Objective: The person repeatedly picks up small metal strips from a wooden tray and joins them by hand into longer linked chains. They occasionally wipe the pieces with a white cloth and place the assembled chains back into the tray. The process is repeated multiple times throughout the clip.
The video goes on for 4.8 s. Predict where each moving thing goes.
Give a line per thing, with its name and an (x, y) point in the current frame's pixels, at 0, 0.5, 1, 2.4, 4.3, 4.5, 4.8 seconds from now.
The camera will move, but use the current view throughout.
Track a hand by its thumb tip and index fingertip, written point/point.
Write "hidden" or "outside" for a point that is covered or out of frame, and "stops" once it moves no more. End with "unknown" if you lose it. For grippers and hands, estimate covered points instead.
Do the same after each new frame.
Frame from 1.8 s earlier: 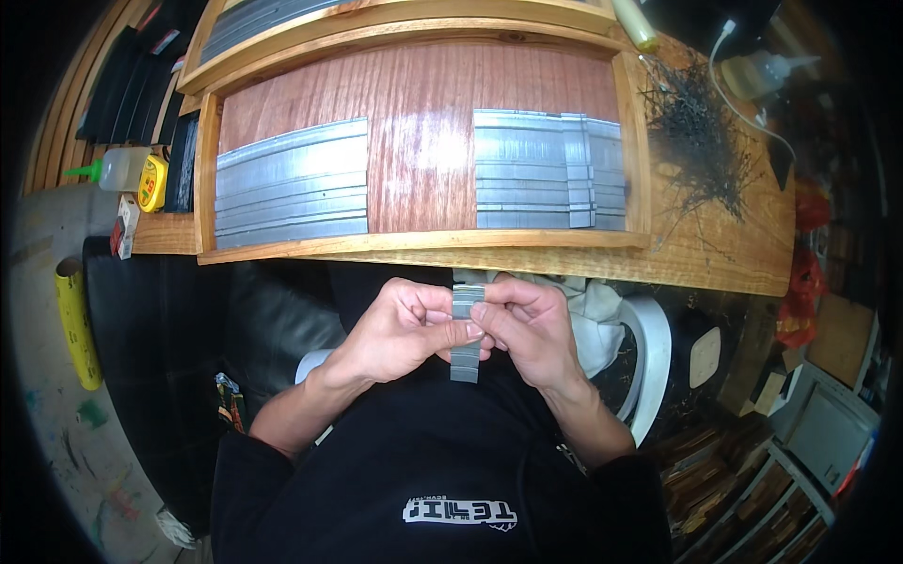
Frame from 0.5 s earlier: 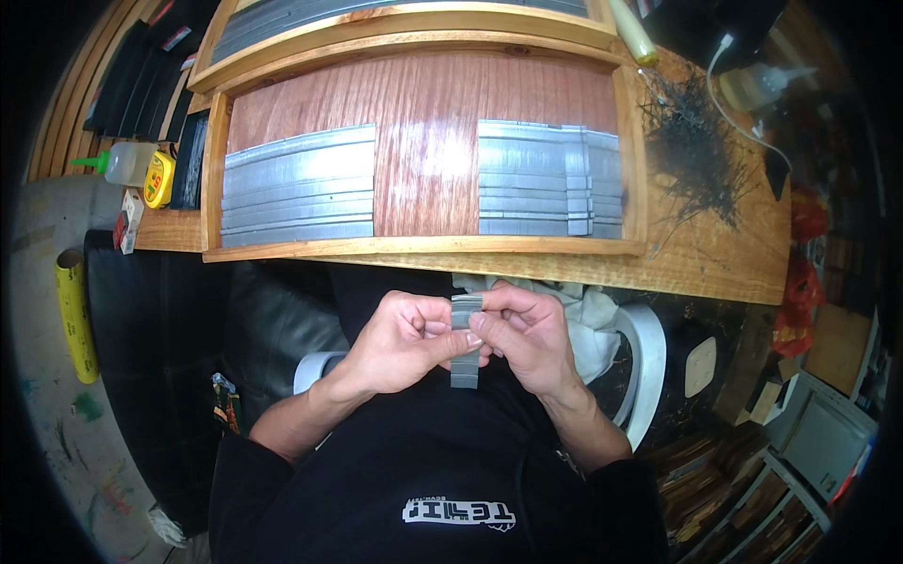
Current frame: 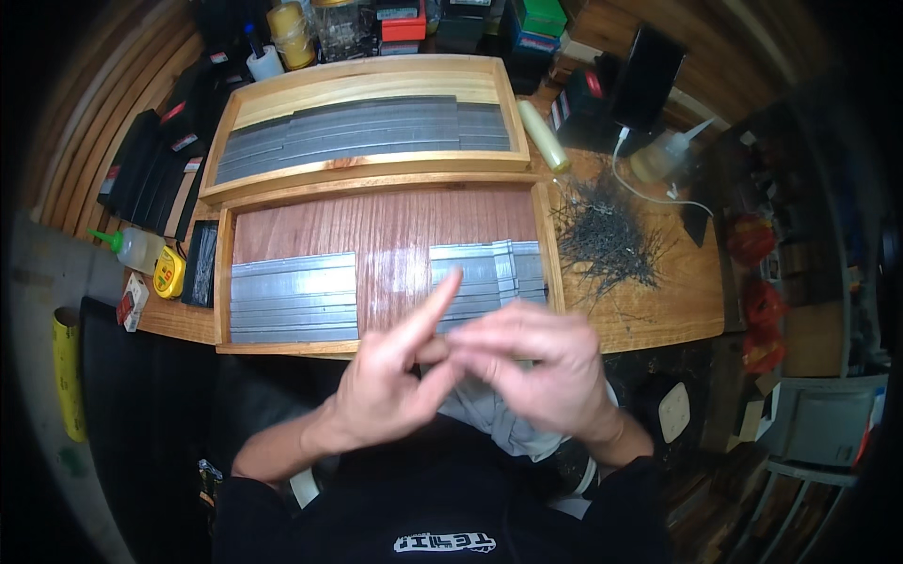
wide grey metal strip bundle: (457, 255) (478, 119) (470, 123) hidden hidden hidden hidden
narrow grey metal strip: hidden hidden hidden hidden hidden (314, 264) (377, 282)
left hand: (464, 366)/(449, 268) (415, 163)/(403, 134) (423, 168)/(410, 147) (428, 178)/(416, 154) (347, 274)/(346, 255) (320, 260)/(323, 247) (313, 285)/(304, 259)
right hand: (461, 353)/(448, 336) (470, 77)/(468, 74) (465, 84)/(465, 83) (487, 126)/(493, 138) (342, 211)/(337, 219) (343, 274)/(349, 263) (404, 284)/(402, 278)

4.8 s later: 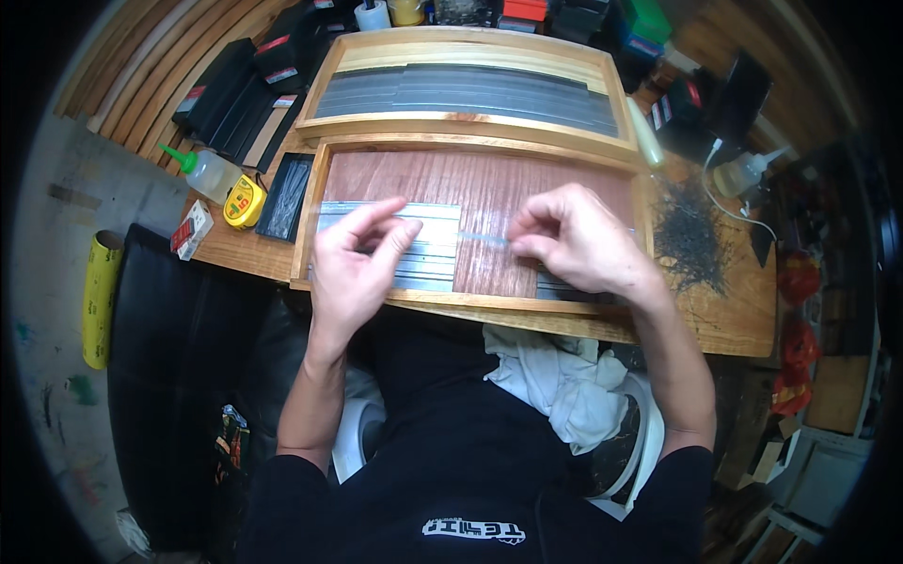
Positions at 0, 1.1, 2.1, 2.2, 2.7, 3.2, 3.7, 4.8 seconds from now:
narrow grey metal strip: (487, 240) (506, 243) hidden hidden hidden hidden hidden hidden
wide grey metal strip bundle: hidden (396, 238) (522, 376) (523, 372) (523, 371) (517, 394) (520, 400) (538, 348)
left hand: (423, 231)/(414, 204) (408, 229)/(413, 212) (536, 374)/(541, 365) (536, 368)/(541, 359) (534, 370)/(539, 360) (530, 391)/(538, 367) (531, 395)/(540, 372) (538, 337)/(566, 326)
right hand: (514, 245)/(512, 240) (541, 276)/(538, 266) (506, 431)/(506, 415) (504, 425)/(506, 408) (509, 422)/(512, 409) (662, 371)/(614, 357) (660, 366)/(610, 356) (543, 353)/(550, 331)

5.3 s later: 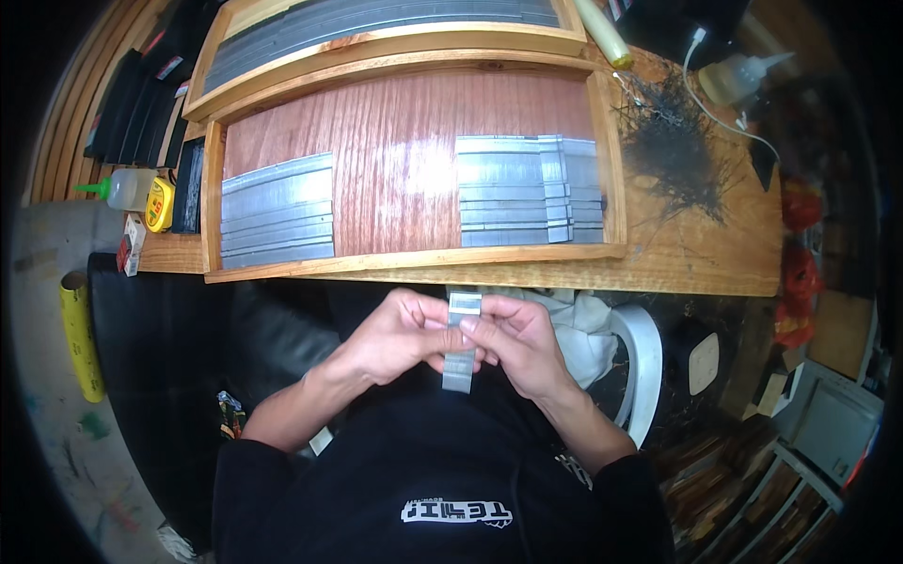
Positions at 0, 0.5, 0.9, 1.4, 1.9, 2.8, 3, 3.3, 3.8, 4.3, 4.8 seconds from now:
wide grey metal strip bundle: (460, 341) (463, 345) (452, 343) (452, 345) (450, 345) (451, 341) (465, 339) (451, 330) (465, 339) (461, 340) (448, 326)
left hand: (473, 338)/(484, 334) (475, 344)/(483, 337) (464, 352)/(468, 344) (462, 354)/(470, 340) (461, 354)/(469, 338) (462, 351)/(470, 336) (461, 346)/(469, 328) (465, 334)/(472, 315) (470, 348)/(476, 327) (467, 349)/(476, 328) (460, 331)/(468, 311)
right hand: (467, 320)/(454, 314) (460, 325)/(452, 314) (454, 352)/(452, 335) (453, 355)/(451, 340) (452, 355)/(454, 341) (457, 347)/(459, 336) (478, 341)/(481, 332) (628, 289)/(633, 278) (479, 348)/(479, 333) (470, 349)/(469, 331) (632, 302)/(643, 292)

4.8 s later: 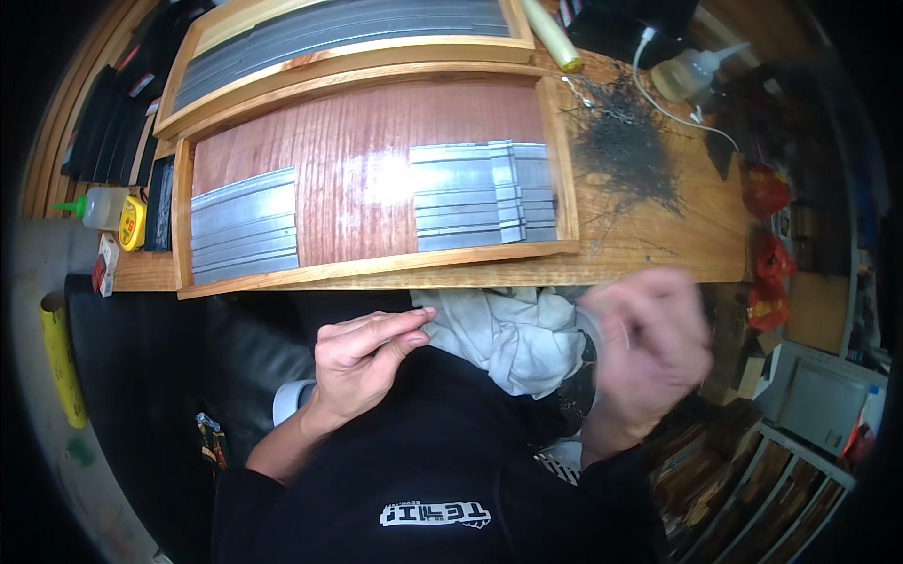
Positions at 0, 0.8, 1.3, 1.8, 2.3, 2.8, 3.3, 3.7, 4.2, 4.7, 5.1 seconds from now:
wide grey metal strip bundle: (412, 330) (424, 319) (423, 337) (418, 359) (425, 366) (425, 366) (425, 366) (427, 366) (440, 362) (623, 285) (449, 361)
left hand: (424, 335)/(430, 314) (430, 309)/(455, 290) (434, 327)/(443, 325) (431, 357)/(440, 348) (435, 365)/(445, 357) (435, 359)/(446, 358) (431, 363)/(444, 358) (433, 361)/(445, 356) (427, 353)/(436, 346) (433, 345)/(443, 332) (443, 354)/(456, 349)
right hand: (588, 295)/(597, 285) (433, 327)/(432, 305) (426, 310)/(416, 311) (419, 335)/(409, 329) (425, 329)/(419, 328) (428, 329)/(422, 326) (425, 333)/(417, 332) (425, 332)/(420, 330) (444, 328)/(440, 328) (657, 251)/(650, 247) (441, 326)/(437, 328)

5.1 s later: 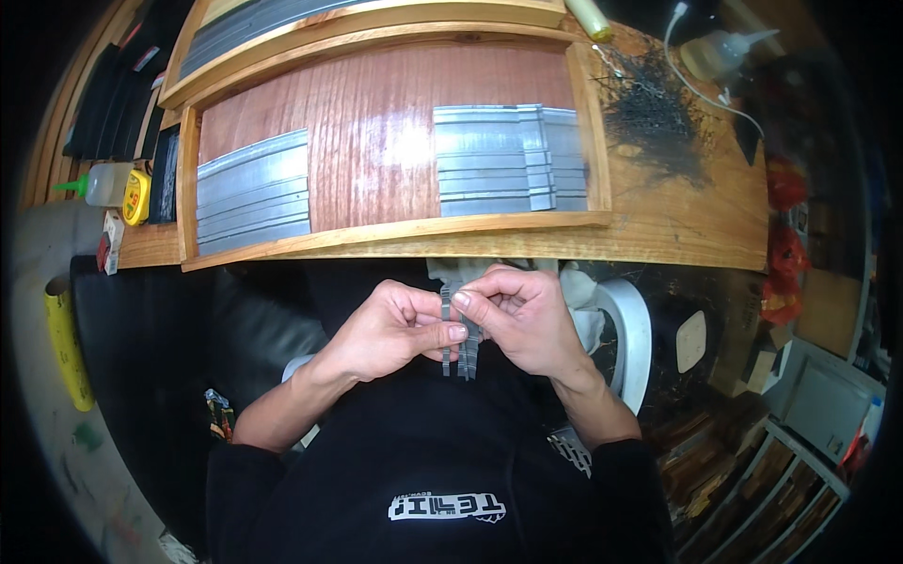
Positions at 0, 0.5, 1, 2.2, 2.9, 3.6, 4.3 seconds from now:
wide grey metal strip bundle: (468, 336) (459, 334) (435, 303) (440, 314) (463, 304) (455, 309) (438, 280)
left hand: (463, 328)/(476, 324) (468, 325)/(481, 317) (430, 283)/(441, 274) (445, 307)/(454, 289) (473, 302)/(480, 290) (467, 310)/(476, 301) (450, 269)/(477, 245)
right hand: (461, 299)/(457, 301) (458, 295)/(455, 295) (462, 349)/(470, 338) (472, 371)/(476, 355) (451, 366)/(448, 348) (470, 362)/(477, 342) (444, 284)/(439, 258)

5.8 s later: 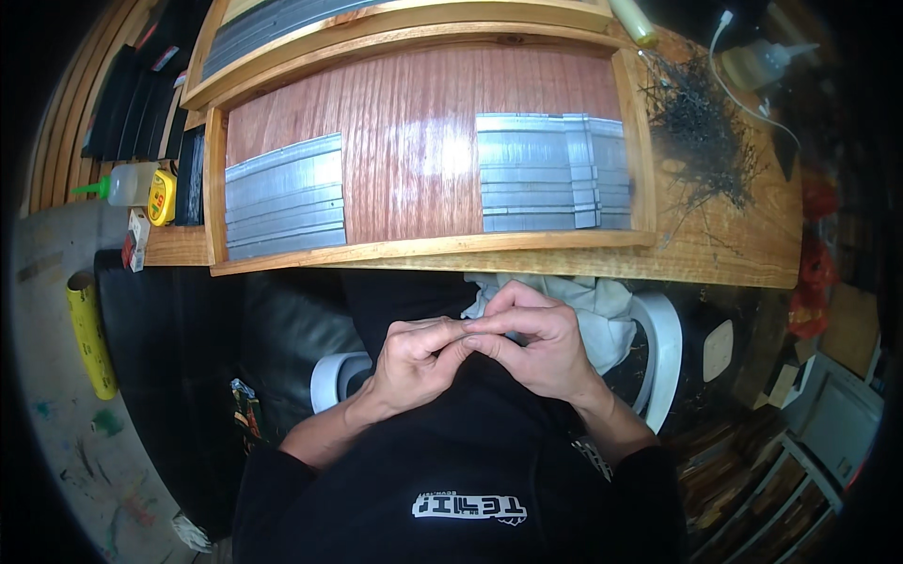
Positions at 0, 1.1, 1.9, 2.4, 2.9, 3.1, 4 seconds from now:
left hand: (475, 341)/(481, 324) (474, 346)/(480, 332) (476, 345)/(482, 330) (476, 343)/(479, 329) (479, 341)/(485, 328) (477, 332)/(485, 319) (490, 331)/(500, 319)
right hand: (472, 340)/(467, 325) (477, 346)/(486, 335) (480, 345)/(491, 336) (481, 342)/(490, 332) (488, 340)/(496, 330) (541, 324)/(550, 315) (488, 325)/(488, 306)

